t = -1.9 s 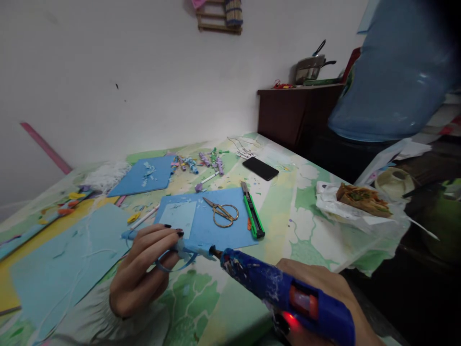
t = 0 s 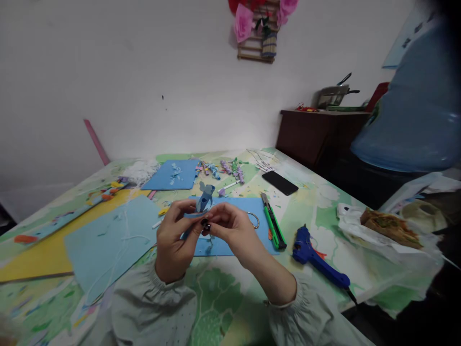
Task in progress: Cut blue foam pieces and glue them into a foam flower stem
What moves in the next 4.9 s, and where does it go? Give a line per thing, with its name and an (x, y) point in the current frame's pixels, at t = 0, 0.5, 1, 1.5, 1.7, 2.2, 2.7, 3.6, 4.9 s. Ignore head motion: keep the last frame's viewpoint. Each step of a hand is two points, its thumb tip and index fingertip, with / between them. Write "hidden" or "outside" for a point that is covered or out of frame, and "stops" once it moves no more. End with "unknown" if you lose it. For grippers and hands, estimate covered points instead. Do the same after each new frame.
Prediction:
blue foam flower stem: (202, 205) (213, 227) (216, 235) (214, 237) (215, 237) (215, 236) (216, 236) hidden hidden
white string with blue foam charms: (209, 236) (263, 237) (278, 247) (282, 251) (280, 248) (278, 250) (277, 251) (275, 254) hidden
left hand: (202, 219)/(211, 214) (213, 233)/(221, 236) (213, 242)/(221, 235) (216, 250)/(226, 247) (215, 251)/(225, 236) (222, 250)/(223, 248) (218, 249)/(223, 249) unknown
right hand: (204, 226)/(211, 216) (261, 217)/(260, 220) (277, 251)/(276, 257) (268, 251)/(272, 257) (264, 250)/(271, 255) (264, 251)/(261, 251) (265, 251)/(257, 255) (265, 254)/(256, 246) (276, 211)/(269, 209)

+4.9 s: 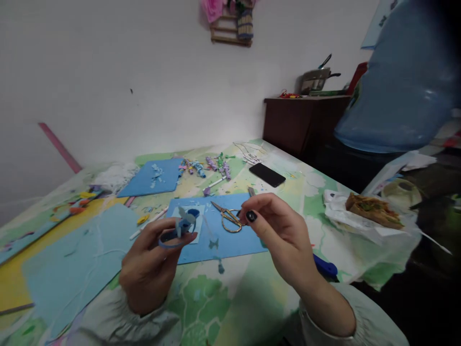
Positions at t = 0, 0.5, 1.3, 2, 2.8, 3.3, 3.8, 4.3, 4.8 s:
blue foam flower stem: hidden (159, 207) (163, 205) (165, 207) (166, 213) (167, 207) (162, 214) (169, 213) (178, 219)
white string with blue foam charms: hidden (177, 215) (176, 222) (184, 217) (193, 225) (191, 218) (172, 208) (186, 213) (192, 228)
right hand: (251, 213)/(244, 210) (289, 158)/(247, 172) (170, 193)/(168, 195) (198, 187)/(196, 193) (187, 207)/(179, 213) (216, 197)/(208, 205) (273, 185)/(275, 218) (201, 209)/(195, 208) (187, 208)/(182, 208)

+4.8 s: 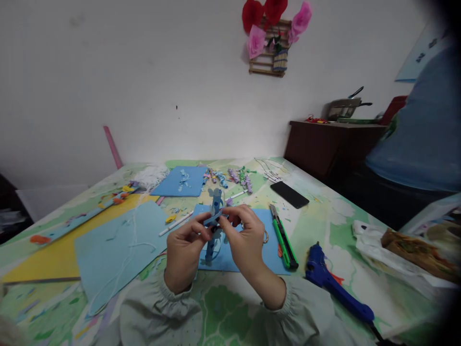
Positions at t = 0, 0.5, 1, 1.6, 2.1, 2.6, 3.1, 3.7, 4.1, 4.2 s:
blue foam flower stem: (213, 225) (215, 227) (204, 218) (210, 222) (212, 225) (212, 225) (211, 227) stops
gold scissors: (264, 235) (264, 235) (264, 235) (249, 236) (302, 259) (310, 275) (292, 270) (284, 271) (288, 272) (289, 270)
white string with blue foam charms: (223, 235) (217, 227) (211, 218) (245, 277) (234, 257) (238, 260) (239, 266) (243, 269) (244, 263) (243, 263)
left hand: (211, 232)/(206, 241) (213, 233)/(207, 241) (205, 222)/(188, 230) (207, 225)/(196, 236) (204, 229)/(198, 242) (202, 234)/(202, 245) (204, 234)/(205, 245) (201, 235)/(207, 249) stops
right hand: (223, 216)/(220, 215) (223, 217)/(221, 222) (251, 215)/(250, 221) (257, 247)/(257, 242) (306, 265)/(297, 247) (328, 286)/(312, 263) (303, 269)/(278, 263) (299, 296)/(281, 284) (301, 291)/(285, 276) (303, 292)/(287, 274)

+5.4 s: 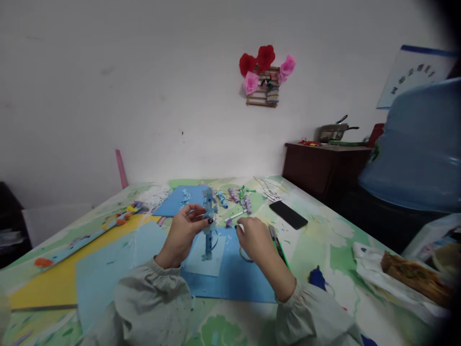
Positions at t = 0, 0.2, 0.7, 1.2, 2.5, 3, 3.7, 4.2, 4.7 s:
blue foam flower stem: (209, 223) (216, 220) (215, 211) (216, 207) (213, 206) (215, 208) (210, 207) (210, 219) (213, 221)
white string with blue foam charms: (215, 207) (224, 202) hidden hidden (228, 219) (228, 218) (223, 208) (228, 220) (231, 212)
left hand: (214, 220)/(202, 210) (220, 215)/(209, 204) (220, 211)/(209, 202) (216, 212)/(213, 204) (210, 214)/(212, 201) (210, 217)/(211, 202) (208, 214)/(206, 202) (219, 214)/(206, 202) (222, 216)/(210, 203)
right hand: (240, 229)/(239, 233) (238, 214)/(235, 220) (227, 192)/(223, 196) (224, 197)/(221, 202) (227, 193)/(222, 199) (233, 190)/(227, 196) (314, 179)/(320, 183) (248, 175)/(245, 185) (253, 183)/(243, 174)

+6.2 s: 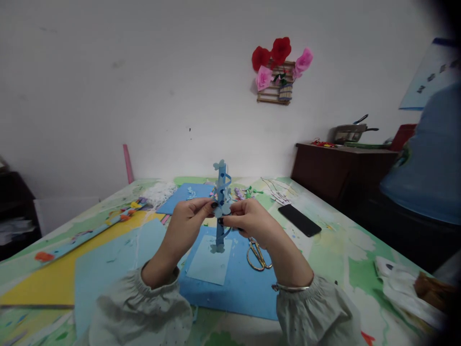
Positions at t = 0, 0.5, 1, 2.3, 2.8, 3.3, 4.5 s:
blue foam flower stem: (220, 207) (227, 201) (226, 199) (200, 212) (201, 211) (187, 203) (181, 214)
white string with blue foam charms: hidden hidden hidden hidden (231, 222) (204, 221) (209, 235)
left hand: (217, 202)/(221, 205) (190, 186)/(191, 189) unknown
right hand: (222, 223)/(234, 224) (227, 216)/(240, 218) (225, 216)/(242, 217) (217, 227)/(205, 224) (237, 225)/(223, 220) (238, 263)/(231, 266) (211, 225)/(200, 233)

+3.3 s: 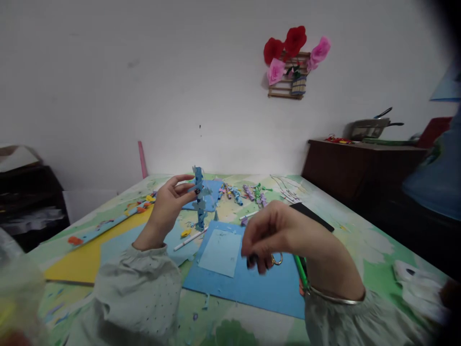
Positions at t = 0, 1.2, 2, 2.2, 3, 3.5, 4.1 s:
blue foam flower stem: (200, 197) (194, 208) (203, 216) (202, 216) (205, 212) (203, 210) (165, 222)
white string with blue foam charms: (215, 214) (220, 229) (228, 215) (233, 223) (235, 217) (230, 216) hidden
left hand: (201, 191)/(196, 177) (200, 200)/(198, 188) (209, 211)/(210, 194) (209, 211)/(210, 195) (209, 210)/(211, 193) (205, 207)/(208, 191) (179, 213)/(177, 206)
right hand: (251, 255)/(243, 257) (222, 219)/(211, 226) (228, 203)/(225, 203) (228, 202)/(226, 202) (233, 198)/(230, 198) (237, 192)/(231, 192) (264, 181)/(259, 183)

